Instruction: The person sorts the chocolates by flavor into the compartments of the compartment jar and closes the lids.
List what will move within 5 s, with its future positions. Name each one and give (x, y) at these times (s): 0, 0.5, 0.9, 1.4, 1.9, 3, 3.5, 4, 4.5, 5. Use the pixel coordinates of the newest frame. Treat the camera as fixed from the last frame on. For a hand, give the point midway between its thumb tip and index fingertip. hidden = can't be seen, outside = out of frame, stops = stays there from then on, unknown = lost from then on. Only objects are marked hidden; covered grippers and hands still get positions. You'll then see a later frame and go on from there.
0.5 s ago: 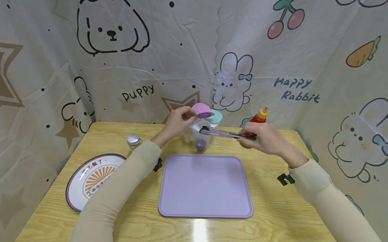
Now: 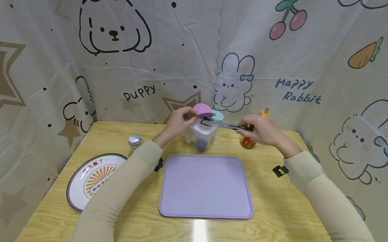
metal tongs with black grips: (230, 126) (234, 130) (252, 144) (271, 164) (273, 169) (274, 172) (269, 170) stops
purple jar compartment lid: (206, 115) (206, 115) (205, 115) (205, 115) (206, 115) (205, 115) (205, 116) (205, 116) (206, 119) (204, 123)
left hand: (197, 117) (197, 117) (198, 117) (198, 117) (198, 117) (198, 117) (198, 117) (198, 118) (198, 120) (199, 125)
right hand: (237, 130) (242, 134) (258, 150) (274, 167) (276, 172) (274, 172) (259, 149) (227, 131) (211, 121) (208, 128)

